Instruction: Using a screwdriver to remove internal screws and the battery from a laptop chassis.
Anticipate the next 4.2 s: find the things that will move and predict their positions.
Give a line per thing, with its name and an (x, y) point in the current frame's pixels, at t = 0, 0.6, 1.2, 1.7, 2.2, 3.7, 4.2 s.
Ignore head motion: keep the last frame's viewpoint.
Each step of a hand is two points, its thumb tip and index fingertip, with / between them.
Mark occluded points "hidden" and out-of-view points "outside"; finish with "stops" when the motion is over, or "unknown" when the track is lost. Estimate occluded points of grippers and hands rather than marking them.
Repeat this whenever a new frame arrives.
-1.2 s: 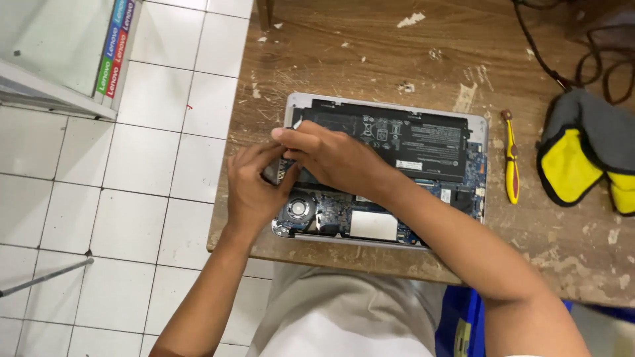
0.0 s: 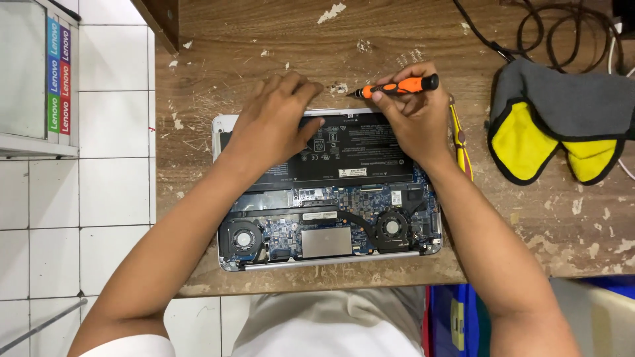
orange and black screwdriver: (399, 87) (402, 89) (389, 107) (384, 111) (380, 117) (297, 190) (298, 182)
left hand: (319, 122)/(319, 88) (329, 125)/(327, 96) (334, 147)/(330, 143) (334, 141)/(329, 143) (330, 170)/(322, 124) (281, 187)/(287, 180) (301, 218)/(302, 169)
right hand: (375, 94)/(397, 83) (381, 98)/(409, 76) (374, 118)/(408, 82) (381, 117)/(403, 98) (369, 124)/(407, 89) (298, 195)/(296, 175) (301, 201)/(300, 169)

